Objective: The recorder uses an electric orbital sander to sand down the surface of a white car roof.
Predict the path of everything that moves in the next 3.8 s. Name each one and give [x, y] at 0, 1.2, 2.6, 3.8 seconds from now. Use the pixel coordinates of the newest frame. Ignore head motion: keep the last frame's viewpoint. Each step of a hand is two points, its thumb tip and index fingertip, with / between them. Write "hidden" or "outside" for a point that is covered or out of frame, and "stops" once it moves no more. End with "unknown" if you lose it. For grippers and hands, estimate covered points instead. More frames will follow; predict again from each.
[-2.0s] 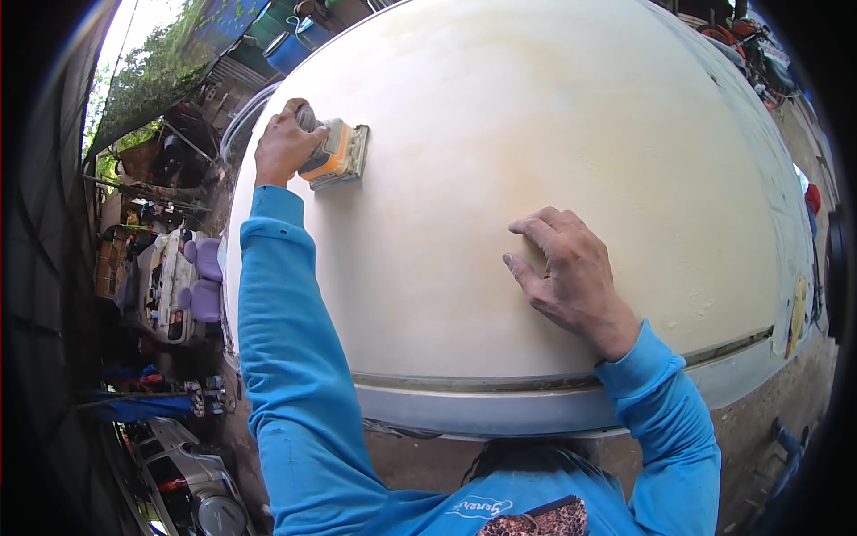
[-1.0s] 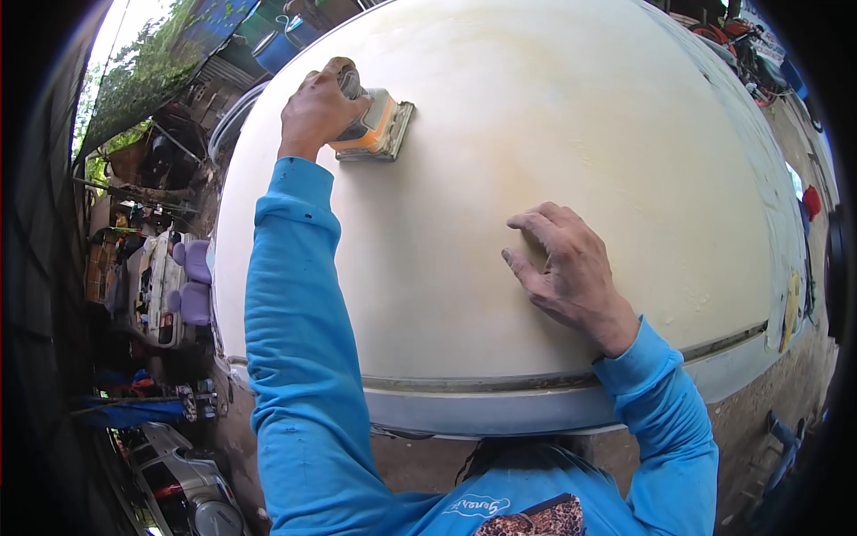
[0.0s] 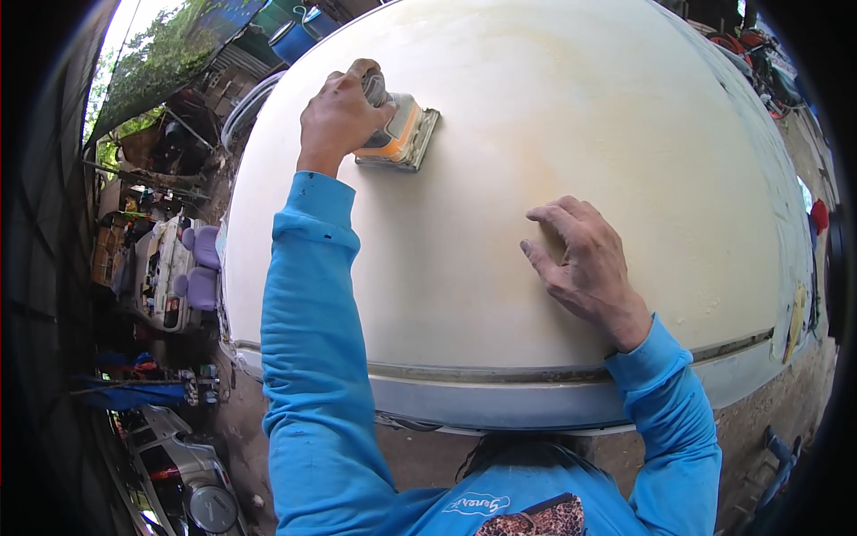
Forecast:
orange and grey orbital sander: [392, 127] [352, 143] [360, 162] [400, 171]
left hand: [388, 106]/[369, 71] [345, 122]/[318, 97] [353, 142]/[328, 109] [387, 152]/[377, 104]
right hand: [533, 245]/[537, 219] [593, 228]/[595, 206] [533, 256]/[539, 232] [514, 272]/[520, 246]

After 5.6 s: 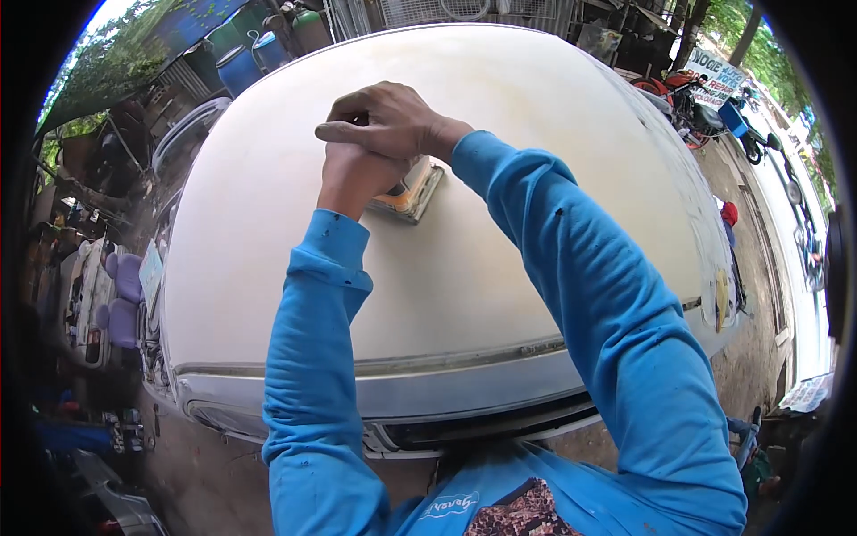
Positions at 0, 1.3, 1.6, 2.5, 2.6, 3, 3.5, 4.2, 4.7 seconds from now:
orange and grey orbital sander: [402, 181] [350, 196] [360, 199] [462, 288] [429, 289] [374, 279] [458, 288] [396, 292] [351, 309]
left hand: [412, 149]/[398, 121] [352, 159]/[338, 139] [361, 165]/[343, 145] [520, 259]/[515, 247] [492, 255]/[485, 239] [374, 221]/[355, 197] [481, 230]/[473, 211] [444, 242]/[428, 222] [347, 273]/[337, 258]
right hand: [319, 138]/[336, 133] [278, 147]/[276, 141] [288, 148]/[291, 144] [479, 270]/[456, 237] [434, 258]/[412, 232] [281, 232]/[290, 223] [396, 201]/[390, 204] [343, 208]/[350, 229] [233, 264]/[268, 263]

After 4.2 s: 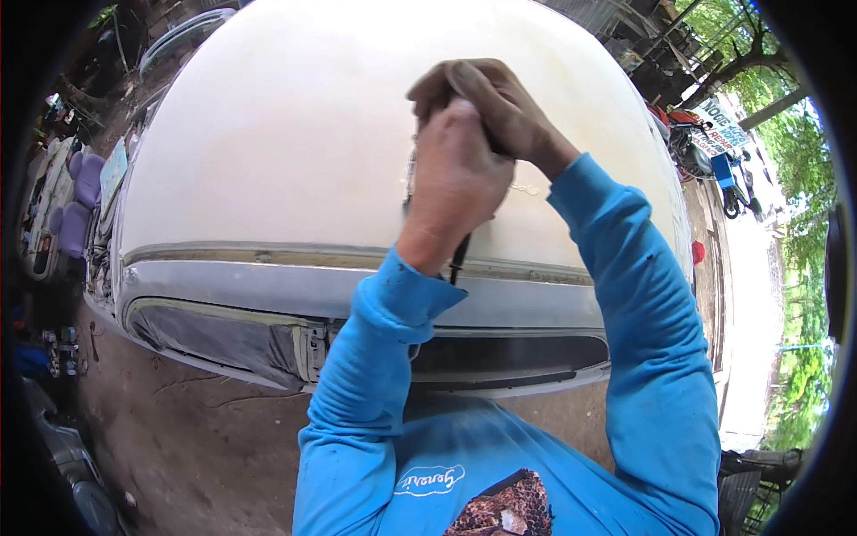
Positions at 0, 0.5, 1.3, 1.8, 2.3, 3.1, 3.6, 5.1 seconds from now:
orange and grey orbital sander: [442, 174] [393, 177] [465, 183] [396, 187] [413, 183] [400, 174] [481, 226] [455, 197]
left hand: [499, 144]/[488, 122] [402, 138]/[391, 125] [535, 170]/[522, 136] [411, 141]/[394, 122] [429, 135]/[412, 121] [411, 138]/[394, 130] [498, 189]/[488, 170] [478, 151]/[465, 133]
right hand: [446, 65]/[416, 101] [288, 84]/[303, 114] [495, 89]/[458, 119] [300, 85]/[309, 111] [327, 72]/[331, 99] [299, 76]/[313, 95] [444, 106]/[428, 125] [404, 68]/[396, 87]

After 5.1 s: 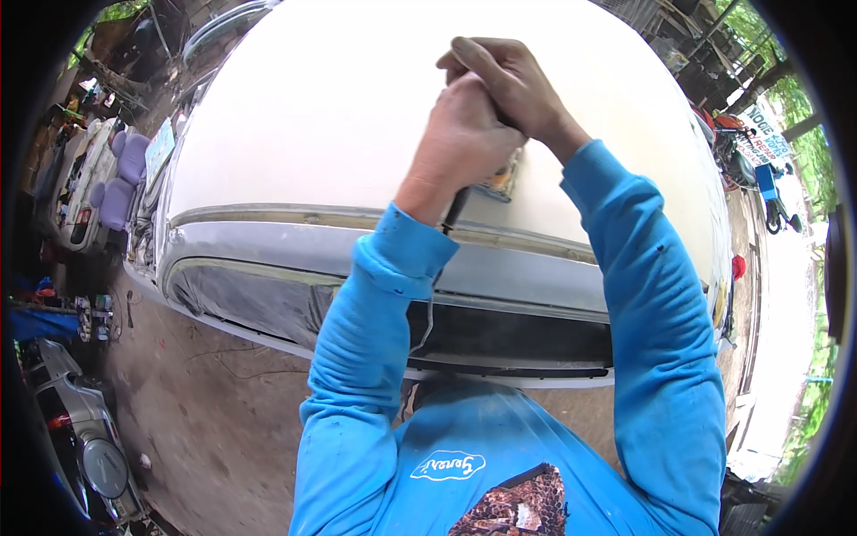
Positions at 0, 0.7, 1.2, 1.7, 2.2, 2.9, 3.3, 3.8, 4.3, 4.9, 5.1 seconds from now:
orange and grey orbital sander: [497, 170] [405, 137] [493, 142] [499, 141] [392, 128] [433, 89] [352, 123] [417, 75] [376, 55] [413, 79] [428, 99]
left hand: [519, 128]/[507, 113] [412, 104]/[398, 96] [513, 111]/[503, 103] [530, 105]/[519, 91] [390, 114]/[382, 96] [435, 72]/[436, 34] [342, 112]/[339, 62] [418, 62]/[414, 21] [381, 38]/[370, 6] [404, 70]/[417, 32] [414, 86]/[438, 50]
right hand: [449, 50]/[443, 69] [315, 55]/[329, 68] [452, 7]/[445, 36] [454, 12]/[449, 39] [294, 50]/[314, 60] [557, 110]/[562, 96] [557, 121]/[563, 106] [551, 125]/[557, 114] [548, 127]/[553, 116] stops

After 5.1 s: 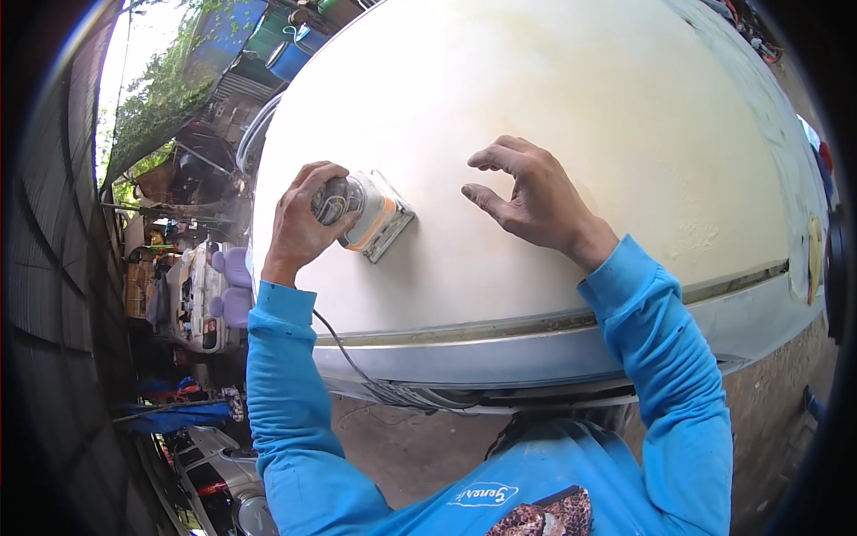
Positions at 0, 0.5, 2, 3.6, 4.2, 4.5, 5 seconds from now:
orange and grey orbital sander: [366, 214] [346, 180] [316, 193] [367, 208] [391, 252] [335, 257] [379, 244]
left hand: [350, 209]/[343, 169] [332, 170]/[320, 135] [302, 175]/[277, 161] [353, 195]/[327, 158] [372, 242]/[341, 203] [324, 245]/[294, 221] [370, 235]/[338, 195]
right hand: [472, 186]/[476, 165] [472, 188]/[475, 168] [474, 183]/[479, 165] [490, 166]/[491, 146] [493, 172]/[493, 154] stops

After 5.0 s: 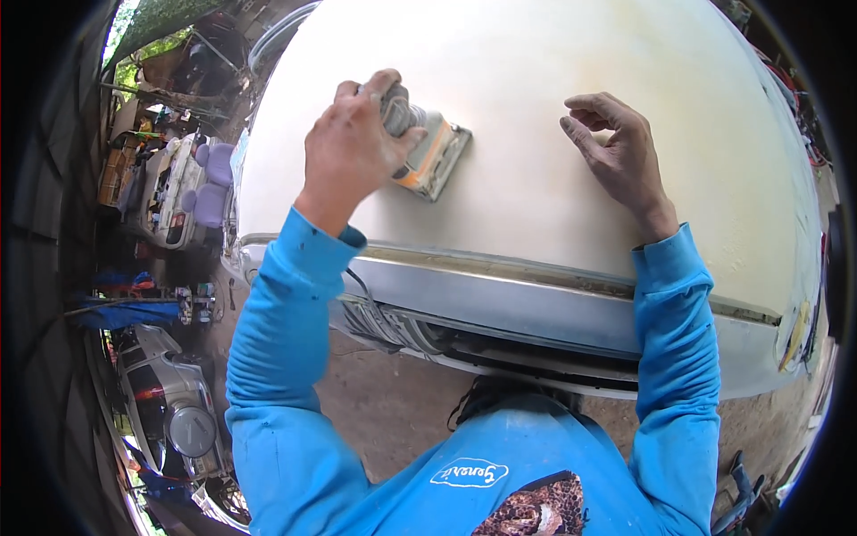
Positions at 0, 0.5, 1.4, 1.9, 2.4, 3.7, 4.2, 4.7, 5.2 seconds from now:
orange and grey orbital sander: [423, 147] [430, 174] [493, 101] [484, 143] [518, 107] [561, 179] [439, 186] [380, 172] [403, 153]
sander power cord: [366, 292] [366, 292] [366, 292] [500, 300] [547, 287] [549, 336] [515, 348] [467, 298] [529, 276]
left hand: [415, 135]/[396, 82] [416, 162]/[405, 104] [492, 65]/[466, 23] [516, 316]/[499, 285] [494, 363]/[492, 352] [439, 342]/[430, 343] [436, 352]/[426, 350] [437, 367]/[430, 364] [460, 384]/[460, 383]
right hand: [565, 119]/[568, 106] [567, 114]/[572, 100] [523, 112]/[551, 42] [466, 136]/[467, 65] [519, 100]/[492, 45] [575, 175]/[550, 106] [440, 178]/[409, 127] [364, 165]/[334, 126] [380, 139]/[346, 103]

